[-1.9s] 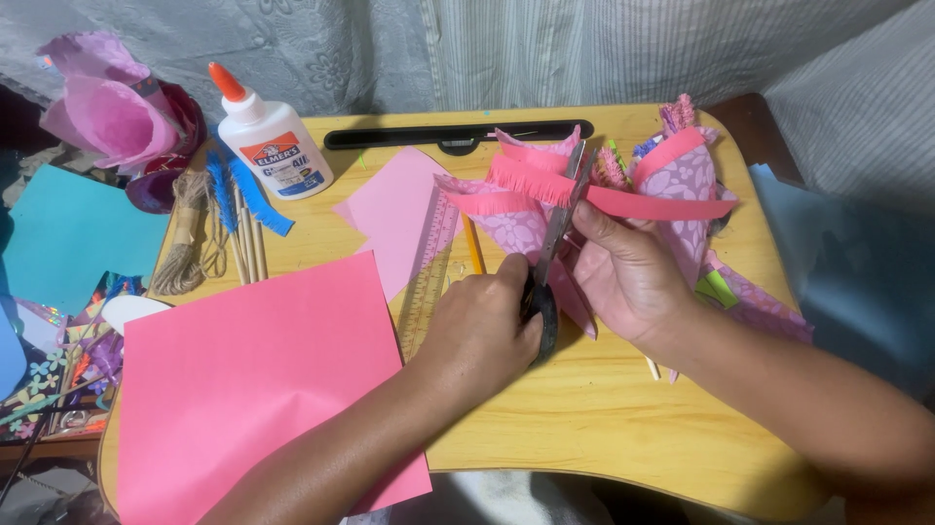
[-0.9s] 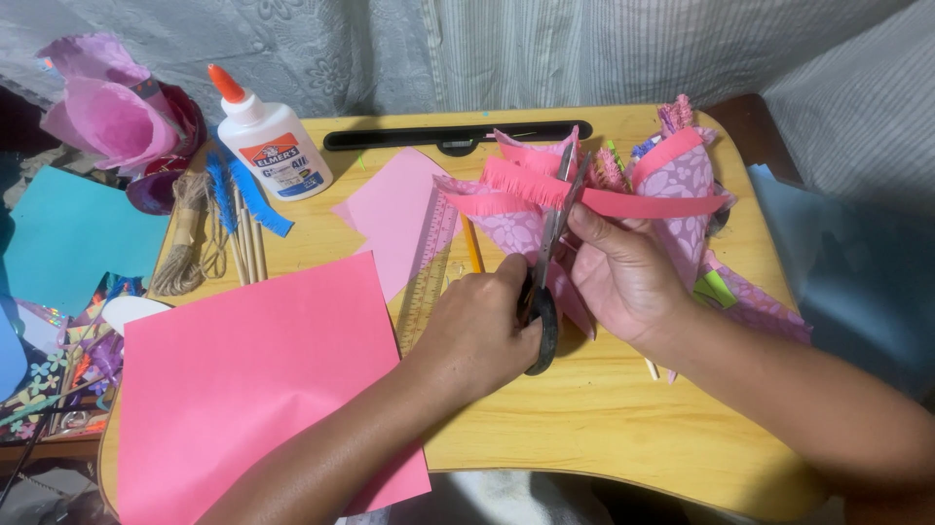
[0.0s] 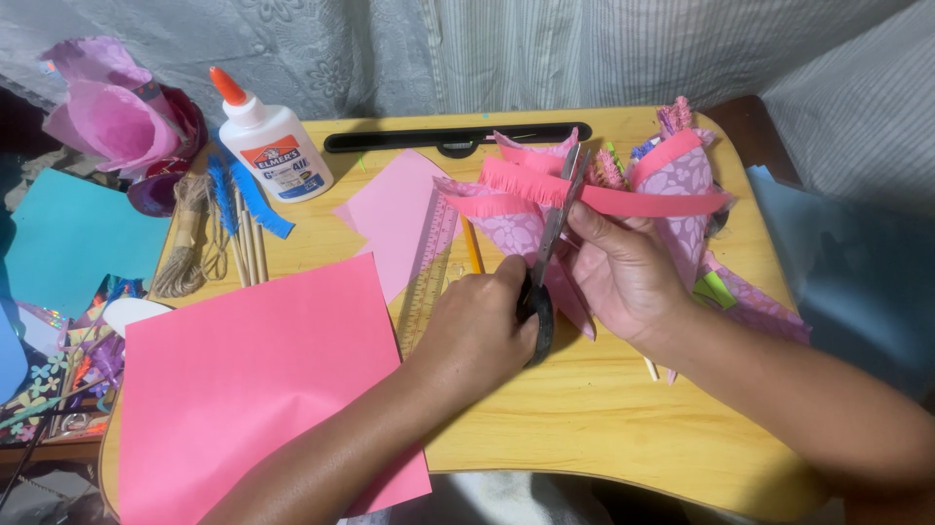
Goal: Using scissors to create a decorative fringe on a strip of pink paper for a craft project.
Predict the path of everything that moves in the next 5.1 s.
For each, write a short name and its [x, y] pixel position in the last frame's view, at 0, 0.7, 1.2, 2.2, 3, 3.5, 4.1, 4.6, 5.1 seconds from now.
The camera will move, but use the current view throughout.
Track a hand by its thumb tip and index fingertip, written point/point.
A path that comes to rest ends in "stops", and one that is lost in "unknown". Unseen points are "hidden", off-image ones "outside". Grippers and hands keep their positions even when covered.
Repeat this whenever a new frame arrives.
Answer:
fringed pink paper strip: [596, 200] [595, 200] [598, 198] [595, 200] [594, 200] [598, 198] [593, 198] [600, 196] [639, 187]
right hand: [572, 209]/[578, 179] [564, 205]/[576, 168] [568, 208]/[577, 174] [568, 208]/[579, 172] [568, 211]/[576, 179] [564, 204]/[571, 171] [570, 206]/[575, 174] [572, 207]/[580, 174] [593, 200]/[603, 186]

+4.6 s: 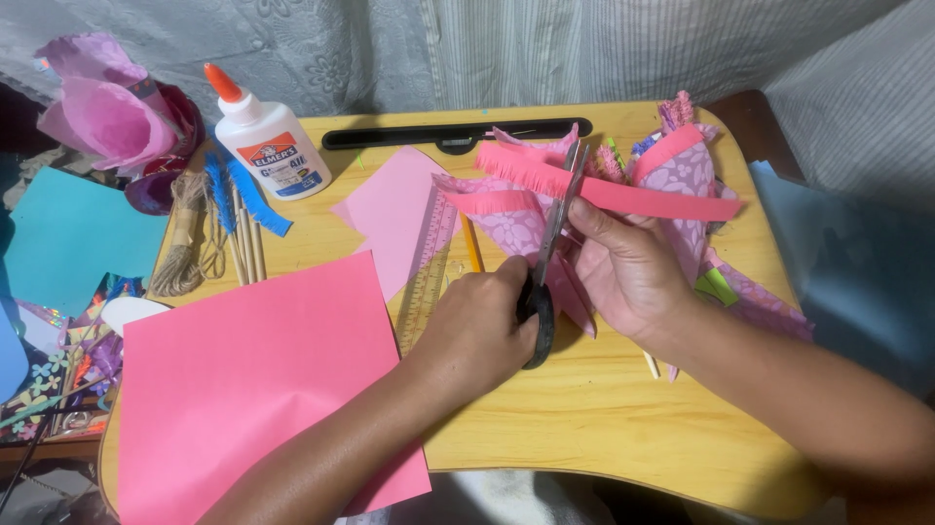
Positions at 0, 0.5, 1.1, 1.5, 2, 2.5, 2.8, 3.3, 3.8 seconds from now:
black-handled scissors: [539, 270] [541, 271] [535, 325] [533, 348] [538, 353] stops
fringed pink paper strip: [600, 194] [640, 184] [662, 136] [678, 137] [640, 149] [584, 197] [629, 221] [570, 329] [564, 320]
left hand: [538, 321]/[527, 299] [538, 320]/[521, 299] [486, 357]/[496, 312] [486, 364]/[495, 324] [485, 265]/[476, 262] [487, 250]/[492, 237] [489, 252]/[492, 235] [465, 294]/[463, 292] [429, 198]/[430, 218]
right hand: [572, 205]/[580, 172] [593, 198]/[603, 184] [627, 144]/[644, 156] [622, 143]/[633, 151] [605, 165]/[612, 168] [550, 224]/[549, 211] [567, 238]/[560, 212] [713, 147]/[709, 105] [709, 184]/[702, 108]

